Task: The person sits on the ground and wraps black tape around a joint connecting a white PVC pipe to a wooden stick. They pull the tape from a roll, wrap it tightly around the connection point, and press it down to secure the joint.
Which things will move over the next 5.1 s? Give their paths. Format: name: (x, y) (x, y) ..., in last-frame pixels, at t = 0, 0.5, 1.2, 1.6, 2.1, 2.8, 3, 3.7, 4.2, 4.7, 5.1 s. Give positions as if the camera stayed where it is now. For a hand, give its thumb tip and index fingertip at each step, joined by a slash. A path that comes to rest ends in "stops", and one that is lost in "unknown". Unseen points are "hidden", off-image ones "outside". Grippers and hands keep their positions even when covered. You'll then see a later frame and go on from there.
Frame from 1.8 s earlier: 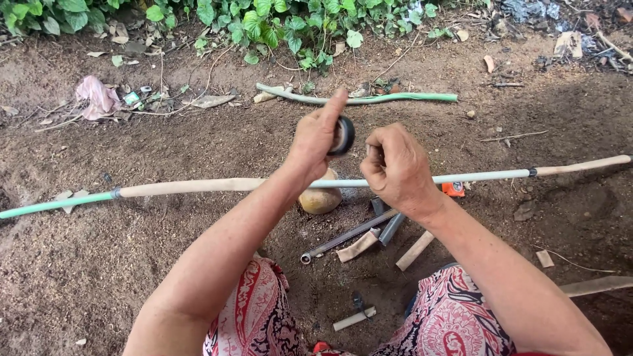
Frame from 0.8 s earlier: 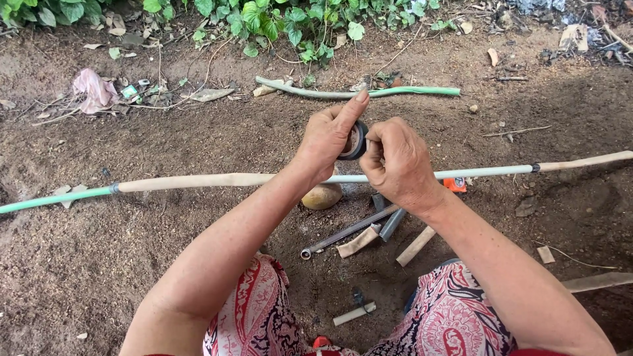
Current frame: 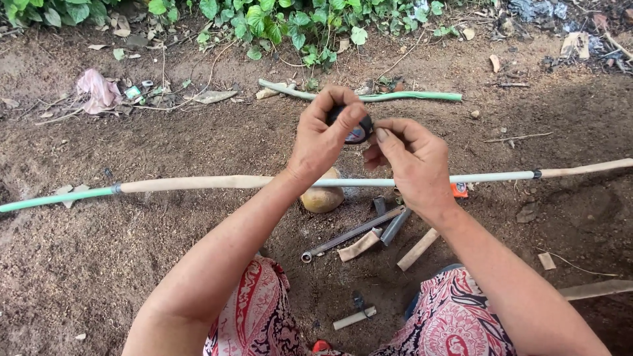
black tape roll: (356, 127) (373, 118) (373, 128) (364, 131) (367, 143) (364, 146) (365, 148) (366, 153) (364, 150) (365, 146) (366, 145)
left hand: (367, 110)/(364, 106) (381, 134)/(373, 110) (384, 143)/(381, 121) (381, 146)/(372, 125) (377, 153)/(377, 135) (374, 160)/(372, 142) (376, 162)/(374, 143) (377, 168)/(375, 148) (375, 165)/(373, 147) (376, 162)/(372, 142) (376, 160)/(371, 142)
right hand: (382, 133)/(375, 130) (403, 120)/(397, 112) (404, 128)/(400, 124) (402, 131)/(392, 119) (393, 144)/(372, 129) (390, 148)/(374, 134) (393, 147)/(373, 134) (389, 154)/(365, 144) (391, 151)/(373, 144) (389, 146)/(374, 136) (395, 144)/(375, 134)

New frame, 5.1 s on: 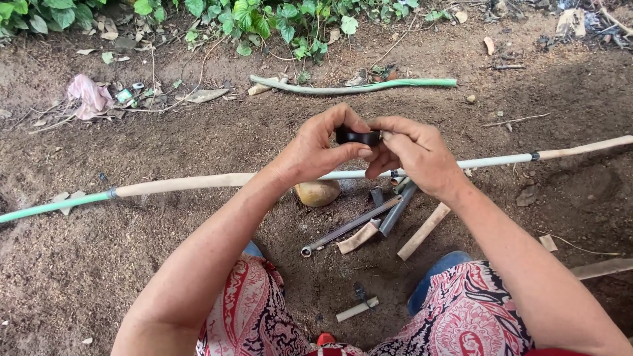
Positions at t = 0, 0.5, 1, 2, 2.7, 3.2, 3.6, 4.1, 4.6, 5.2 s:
black tape roll: (357, 136) (357, 143) (357, 138) (336, 142) (344, 151) (338, 145) (342, 150) (340, 148) (347, 154) (345, 154)
left hand: (368, 152)/(362, 133) (369, 158)/(367, 139) (365, 154)/(361, 133) (335, 96)/(350, 118) (353, 110)/(355, 133) (344, 103)/(350, 127) (350, 110)/(353, 131) (343, 108)/(349, 129) (356, 115)/(356, 135) (356, 116)/(355, 136)
right hand: (387, 134)/(366, 124) (383, 142)/(362, 139) (385, 139)/(365, 130) (368, 143)/(358, 130) (369, 148)/(365, 144) (372, 137)/(359, 129) (367, 146)/(360, 144) (375, 141)/(361, 132) (369, 149)/(363, 143) (369, 152)/(364, 147)

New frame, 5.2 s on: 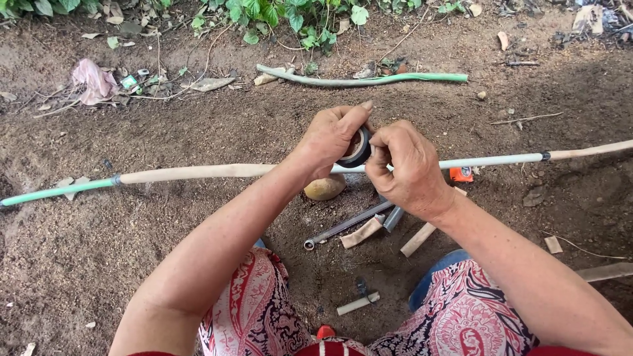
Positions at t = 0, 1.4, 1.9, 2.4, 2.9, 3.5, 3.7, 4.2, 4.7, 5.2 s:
black tape roll: (354, 147) (364, 137) (365, 145) (357, 151) (354, 154) (352, 154) (352, 155) (358, 157) (353, 157) (351, 154)
left hand: (367, 108)/(365, 129) (372, 118)/(371, 119) (381, 121)/(377, 127) (368, 105)/(369, 128) (367, 109)/(368, 133) (364, 102)/(365, 128) (365, 106)/(366, 131) (376, 113)/(372, 137) (372, 109)/(367, 136) (368, 104)/(363, 132)
right hand: (380, 147)/(375, 141) (385, 132)/(371, 123) (379, 156)/(369, 141) (368, 165)/(363, 147) (368, 164)/(360, 148) (370, 161)/(359, 147) (367, 162)/(359, 149) (372, 172)/(363, 154) (368, 167)/(360, 150) (368, 162)/(358, 146)

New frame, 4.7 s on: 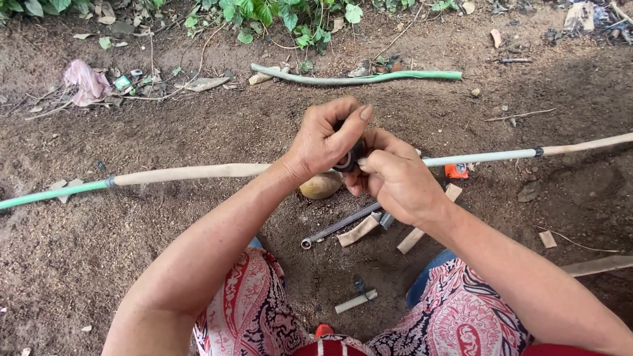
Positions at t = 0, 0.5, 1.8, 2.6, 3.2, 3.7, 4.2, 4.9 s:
black tape roll: (348, 154) (346, 152) (345, 154) (351, 158) (348, 155) (339, 143) (343, 149) (350, 151)
left hand: (366, 107)/(362, 133) (361, 101)/(358, 129) (361, 101)/(359, 128) (371, 107)/(366, 132) (367, 108)/(362, 131) (352, 87)/(351, 118) (358, 95)/(357, 130) (366, 97)/(362, 132)
right hand: (363, 165)/(354, 148) (363, 159)/(352, 144) (361, 166)/(353, 150) (367, 169)/(360, 154) (364, 165)/(356, 151) (376, 146)/(368, 130) (366, 149)/(356, 143) (374, 150)/(365, 145)

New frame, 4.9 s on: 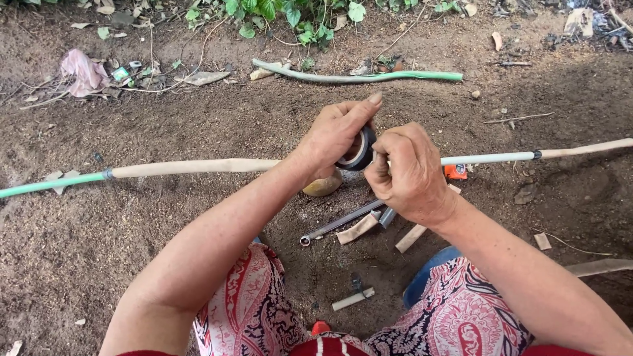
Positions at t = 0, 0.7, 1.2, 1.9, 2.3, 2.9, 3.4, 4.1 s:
black tape roll: (357, 148) (350, 150) (353, 153) (344, 147) (349, 152) (350, 147) (348, 150) (311, 120)
left hand: (375, 95)/(369, 130) (370, 98)/(365, 131) (382, 102)/(371, 135) (369, 93)/(363, 127) (378, 101)/(368, 136) (371, 94)/(364, 129) (374, 97)/(365, 131) (314, 63)/(318, 98)
right hand: (381, 148)/(373, 143) (374, 148)/(368, 144) (373, 154)/(373, 151) (374, 147)/(366, 139) (372, 152)/(369, 146) (372, 144)/(368, 142) (367, 155)/(364, 151) (360, 169)/(368, 162)

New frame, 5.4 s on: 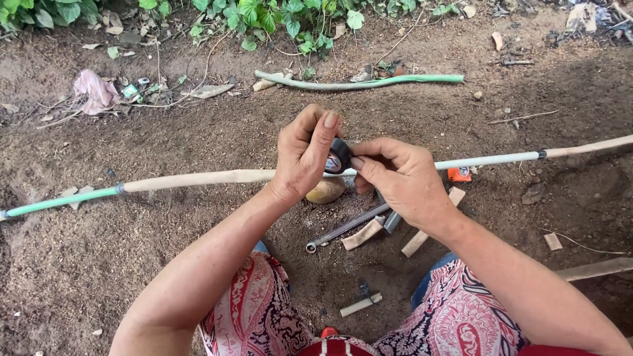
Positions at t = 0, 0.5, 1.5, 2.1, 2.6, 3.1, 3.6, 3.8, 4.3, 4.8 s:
left hand: (335, 114)/(343, 134) (352, 132)/(345, 143) (354, 134)/(342, 145) (334, 125)/(335, 142) (344, 127)/(340, 140) (346, 125)/(341, 142) (332, 120)/(335, 138) (346, 128)/(339, 143) (335, 123)/(340, 143) (328, 122)/(333, 138)

